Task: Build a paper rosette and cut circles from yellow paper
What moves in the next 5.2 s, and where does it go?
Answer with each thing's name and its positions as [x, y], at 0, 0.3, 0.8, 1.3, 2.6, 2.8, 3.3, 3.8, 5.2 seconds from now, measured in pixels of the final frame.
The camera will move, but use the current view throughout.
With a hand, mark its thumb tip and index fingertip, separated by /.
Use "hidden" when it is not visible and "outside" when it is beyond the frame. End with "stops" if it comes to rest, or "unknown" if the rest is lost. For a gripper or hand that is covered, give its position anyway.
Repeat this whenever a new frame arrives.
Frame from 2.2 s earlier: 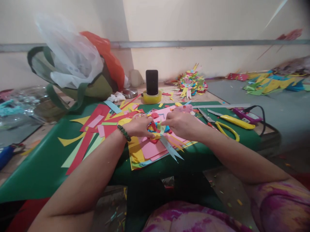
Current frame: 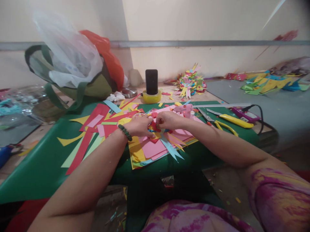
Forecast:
left hand: [155, 138]/[151, 129] [154, 138]/[151, 128] [155, 137]/[151, 128] [154, 138]/[152, 126] [144, 124]/[153, 129] [142, 119]/[151, 122] [142, 124]/[154, 130] [143, 108]/[152, 105] [151, 109]/[149, 111]
right hand: [161, 126]/[159, 128] [160, 126]/[159, 129] [157, 115]/[156, 109] [165, 133]/[161, 134] [163, 132]/[158, 133] [162, 132]/[157, 133] [163, 128]/[159, 129] [185, 123]/[190, 132] unknown

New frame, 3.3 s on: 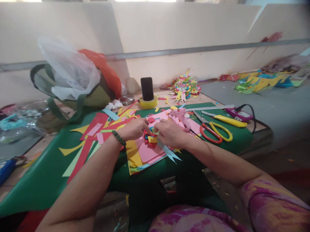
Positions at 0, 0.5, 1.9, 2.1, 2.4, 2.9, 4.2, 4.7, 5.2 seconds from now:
red paper loop: hidden hidden hidden hidden [200, 89] [221, 18] [184, 53] [134, 95] [137, 105]
left hand: [139, 130]/[151, 135] [139, 115]/[148, 111] [146, 116]/[145, 118] [144, 115]/[144, 117] [143, 114]/[144, 116] [142, 109]/[143, 109] [164, 65]/[159, 75] [131, 99]/[126, 103] [135, 110]/[130, 112]
right hand: [159, 133]/[156, 133] [175, 128]/[181, 136] unknown

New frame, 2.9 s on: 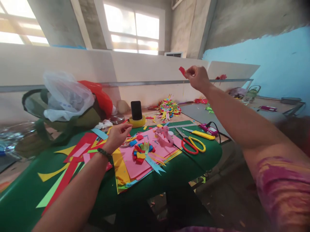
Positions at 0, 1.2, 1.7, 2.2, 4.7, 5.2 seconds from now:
red paper loop: [183, 72] [156, 99] [126, 117] [128, 124] [124, 124] [124, 124]
left hand: [132, 127]/[133, 127] [145, 105]/[143, 108] [124, 120]/[119, 123] [126, 129]/[121, 131] [122, 129]/[117, 131] [122, 129]/[118, 130]
right hand: [183, 72]/[184, 75] [185, 91]/[185, 106] [270, 77]/[258, 92] [181, 133]/[179, 131] [229, 100]/[224, 106] unknown

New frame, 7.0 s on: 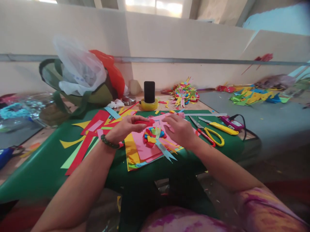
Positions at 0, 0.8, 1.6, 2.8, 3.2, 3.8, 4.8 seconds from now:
red paper loop: [148, 122] [145, 144] [136, 133] [165, 164] [155, 154] [145, 146] [146, 146]
pink hot glue gun: [177, 118] hidden [178, 123] [236, 166] [227, 142] [168, 132] [167, 132]
left hand: [149, 127]/[150, 124] [137, 148]/[156, 145] [141, 140]/[146, 143] [184, 167]/[181, 158] [169, 225]/[185, 206] [149, 148]/[152, 143] [149, 148]/[151, 144]

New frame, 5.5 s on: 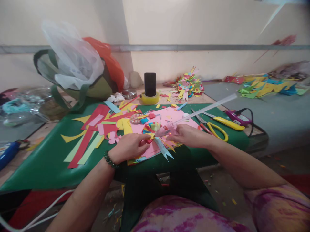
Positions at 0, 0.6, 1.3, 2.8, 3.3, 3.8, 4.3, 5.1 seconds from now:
red paper loop: [144, 142] [146, 139] [147, 120] [148, 129] stops
pink hot glue gun: [168, 130] [192, 111] [191, 115] stops
left hand: [148, 143]/[151, 141] [145, 140]/[150, 140] [144, 114]/[148, 108] [147, 130]/[149, 120] [148, 125]/[146, 119] [147, 123]/[147, 120] [141, 130]/[148, 133] [136, 120]/[141, 117]
right hand: [164, 137]/[176, 141] [186, 112]/[188, 116] [152, 121]/[156, 121] [152, 130]/[151, 125] [152, 131]/[151, 125] [153, 131]/[152, 128] [158, 132]/[152, 135] [157, 133]/[153, 137]

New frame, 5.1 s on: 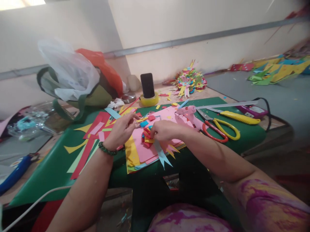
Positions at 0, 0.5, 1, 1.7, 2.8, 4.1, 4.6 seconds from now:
left hand: [134, 125]/[139, 122] [141, 124]/[138, 114] [145, 141]/[149, 118] [130, 113]/[132, 112] [111, 106]/[113, 102] [129, 112]/[125, 116] [122, 112]/[122, 113]
right hand: [158, 136]/[154, 141] [158, 94]/[163, 99] [172, 86]/[172, 99] [164, 90]/[166, 98] [153, 105]/[158, 106] [162, 96]/[164, 95] [157, 104]/[157, 99]

